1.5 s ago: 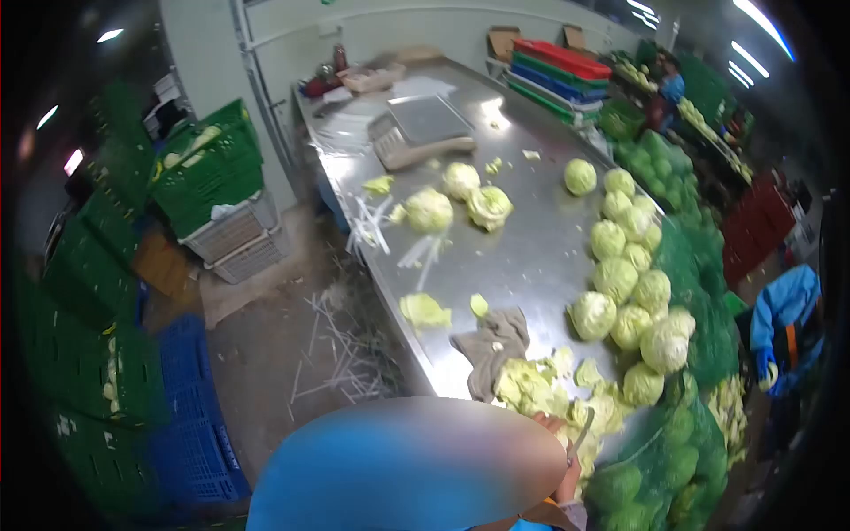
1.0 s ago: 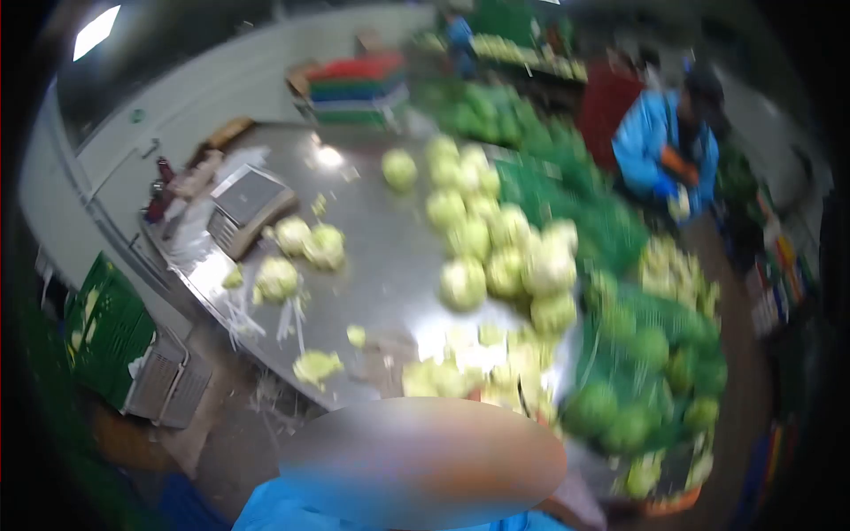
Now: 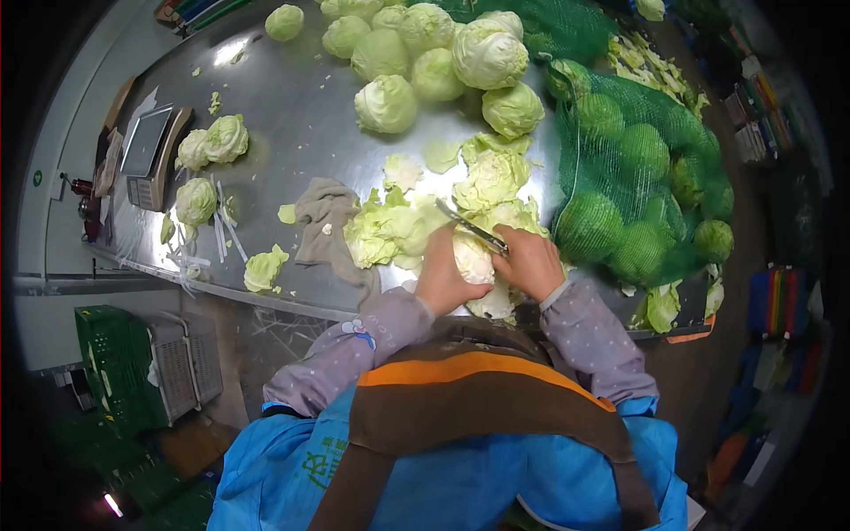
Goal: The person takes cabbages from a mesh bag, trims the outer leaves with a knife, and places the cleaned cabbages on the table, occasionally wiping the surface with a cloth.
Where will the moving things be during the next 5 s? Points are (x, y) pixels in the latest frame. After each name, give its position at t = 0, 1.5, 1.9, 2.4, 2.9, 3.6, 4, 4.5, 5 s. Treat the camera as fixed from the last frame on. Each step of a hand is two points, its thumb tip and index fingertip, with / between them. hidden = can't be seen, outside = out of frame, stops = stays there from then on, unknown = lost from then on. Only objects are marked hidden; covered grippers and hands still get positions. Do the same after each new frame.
curved knife with wooden handle: (475, 230) (464, 250) (481, 259) (508, 213) (525, 221) (473, 262) (485, 254) (501, 243) (507, 235)
whitish cabbage with brown blemish: (471, 259) (441, 270) (392, 295) (449, 272) (459, 264) (460, 253) (460, 262) (457, 278) (465, 274)
left hand: (485, 284)/(454, 221) (458, 293)/(431, 241) (362, 303)/(390, 261) (403, 253)/(452, 258) (463, 287)/(434, 225) (482, 282)/(452, 234) (476, 294)/(436, 228) (467, 317)/(438, 241) (483, 308)/(449, 245)
right hand: (498, 252)/(500, 231) (443, 258)/(445, 238) (488, 276)/(477, 258) (467, 309)/(464, 225) (461, 310)/(478, 221) (493, 286)/(503, 250) (476, 242)/(481, 234) (494, 287)/(490, 250) (477, 281)/(496, 232)

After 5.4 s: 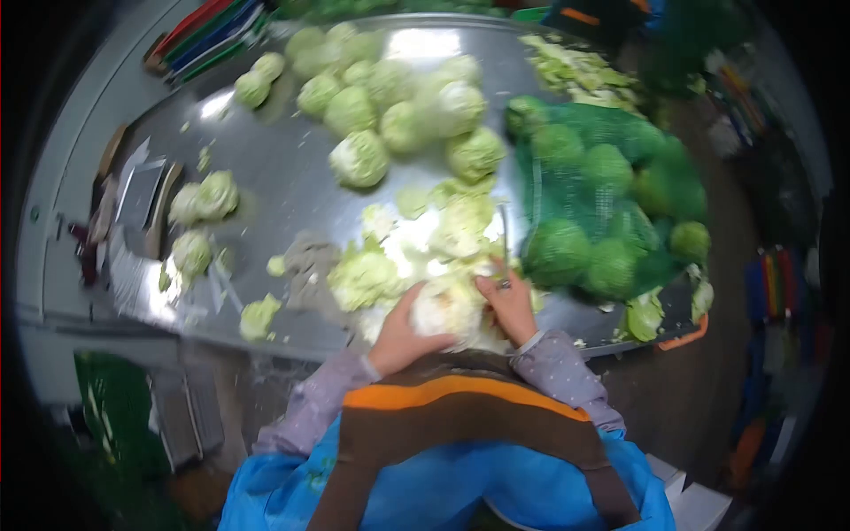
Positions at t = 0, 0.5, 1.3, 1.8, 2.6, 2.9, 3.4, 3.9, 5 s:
curved knife with wooden handle: (505, 248) (570, 286) (660, 280) (652, 252) (607, 263) (665, 219) (630, 169) (620, 120) (561, 301)
whitish cabbage with brown blemish: (446, 311) (535, 305) (625, 270) (602, 258) (551, 290) (631, 211) (630, 137) (620, 91) hidden
pile of loose cabbage leaves: (432, 259) (432, 259) (432, 259) (432, 259) (432, 259) (432, 259) (432, 259) (432, 259) (463, 286)
left hand: (449, 339)/(422, 285) (450, 316)/(430, 244) (458, 336)/(466, 290) (524, 297)/(514, 240) (517, 271)/(503, 229) (440, 327)/(420, 252) (430, 324)/(414, 258) (429, 321)/(418, 258) (449, 264)/(426, 193)
right hand: (475, 282)/(489, 259) (562, 308)/(535, 298) (634, 275)/(642, 263) (599, 279)/(623, 240) (568, 303)/(568, 264) (663, 210)/(632, 201) (652, 129)/(634, 127) (638, 84)/(621, 84) (537, 337)/(547, 305)

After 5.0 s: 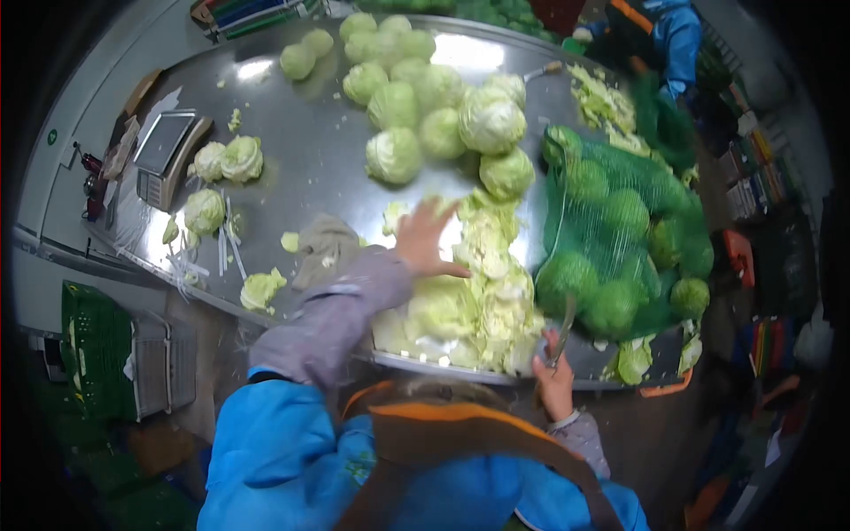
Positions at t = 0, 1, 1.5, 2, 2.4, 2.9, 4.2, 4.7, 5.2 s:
curved knife with wooden handle: (563, 332) (577, 356) (586, 350) (594, 344) (601, 339) (477, 287) (395, 306) (462, 307) (523, 306)
grey cloth: (324, 250) (324, 250) (324, 250) (324, 250) (324, 250) (330, 257) (320, 253) (377, 271) (370, 260)
pile of loose cabbage leaves: (471, 299) (526, 337) (638, 344) (676, 350) stops
left hand: (464, 276)/(457, 203) (540, 373)/(558, 337) (656, 382)/(676, 353) (664, 301)/(674, 271) (422, 322)/(387, 288) (310, 271)/(309, 247) (302, 312)/(304, 283) (346, 340)/(355, 327) (386, 307)/(391, 287)
right hand: (534, 361)/(549, 333) (563, 359)/(574, 345) (673, 359)/(670, 352) (706, 362)/(705, 354) (591, 357)/(594, 343) (485, 320)/(492, 280) (311, 249)/(295, 227) (450, 269)/(450, 239) (520, 326)/(529, 315)

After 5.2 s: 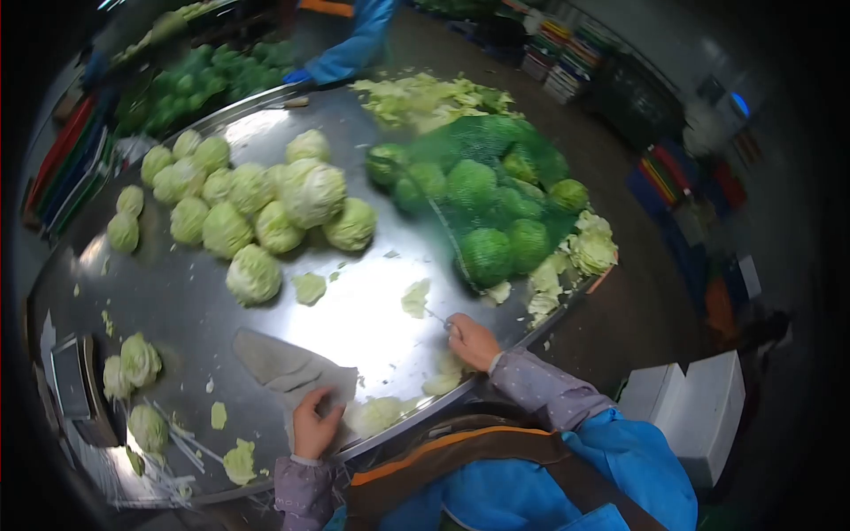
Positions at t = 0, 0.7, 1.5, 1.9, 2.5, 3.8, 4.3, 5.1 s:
curved knife with wooden handle: (440, 320) (565, 259) (584, 151) (588, 89) (586, 250) (553, 241) (559, 228) (593, 224)
light green cabbage: hidden hidden hidden hidden (496, 270) (496, 270) (524, 272) (596, 221)
green mesh bag of cabbages: (478, 196) (491, 193) (488, 210) (519, 161) (482, 202) (435, 264) (414, 252) (414, 252)
grey cloth: (297, 374) (266, 386) (266, 386) (266, 386) hidden hidden hidden hidden
left hand: (343, 407)/(333, 389) (437, 225)/(424, 231) (425, 270)/(421, 273) (409, 240)/(411, 250) (489, 253)/(468, 225) (542, 306)/(539, 315) (538, 265)/(492, 284) (607, 249)/(583, 223)
right hand: (450, 338)/(450, 324) (567, 237)/(561, 235) (562, 187)/(559, 187) (581, 108)/(564, 101) (587, 239)/(568, 243) (567, 241)/(560, 235) (575, 244)/(560, 248) (611, 234)/(606, 229)

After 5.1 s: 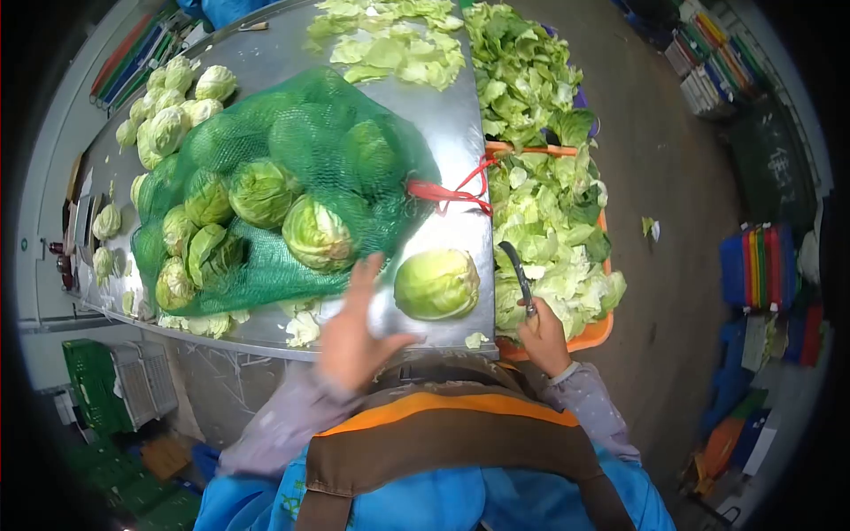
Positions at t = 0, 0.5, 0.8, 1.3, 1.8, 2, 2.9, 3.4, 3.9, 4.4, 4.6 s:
curved knife with wooden handle: (521, 279) (519, 278) (512, 275) (447, 285) (469, 275) (473, 239) (493, 292) (469, 259) (471, 258) (473, 264) (483, 261)
light green cabbage: (436, 284) (459, 277) (445, 283) (431, 288) (428, 295) (454, 294) (449, 306) (440, 311) (429, 302) (447, 296) (455, 297)
left hand: (410, 344)/(377, 272) (462, 302)/(430, 233) (455, 312)/(427, 241) (453, 311)/(412, 263) (456, 330)/(418, 265) (468, 310)/(439, 244) (461, 322)/(415, 281) (448, 334)/(413, 283) (443, 328)/(418, 266) (467, 316)/(423, 255) (474, 323)/(429, 257)
right hand: (524, 319)/(522, 304) (522, 304)/(530, 297) (526, 308)/(525, 293) (480, 317)/(479, 302) (460, 297)/(461, 296) (466, 280)/(473, 261) (492, 294)/(487, 275) (469, 265)/(471, 257) (461, 309)/(461, 275) (475, 283)/(477, 276) (477, 265)/(480, 257)

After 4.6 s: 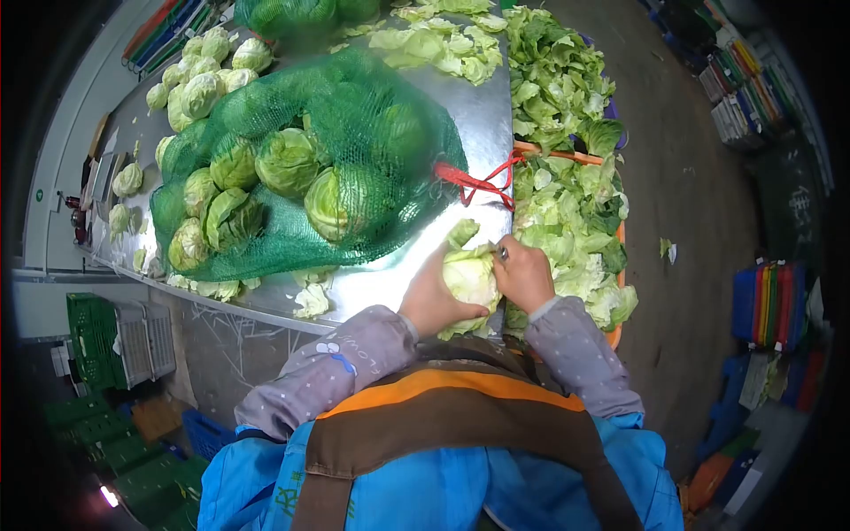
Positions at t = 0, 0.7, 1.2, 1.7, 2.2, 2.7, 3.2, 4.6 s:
curved knife with wooden handle: (501, 252) (512, 273) (482, 235) (485, 244) (489, 253) (492, 262) (473, 235) (491, 248)
light green cabbage: (469, 284) (467, 281) (463, 282) (451, 282) (452, 284) (449, 289) (444, 282) (465, 266)
left hand: (485, 312)/(447, 241) (479, 307)/(442, 239) (471, 311)/(433, 240) (468, 298)/(425, 255) (467, 299)/(422, 257) (461, 308)/(421, 264) (427, 290)/(402, 292) (482, 299)/(438, 241)
right hand: (494, 256)/(497, 248) (497, 280)/(502, 251) (486, 266)/(491, 250) (488, 301)/(495, 265) (490, 294)/(490, 273) (480, 269)/(492, 257) (449, 297)/(464, 248) (491, 279)/(500, 264)

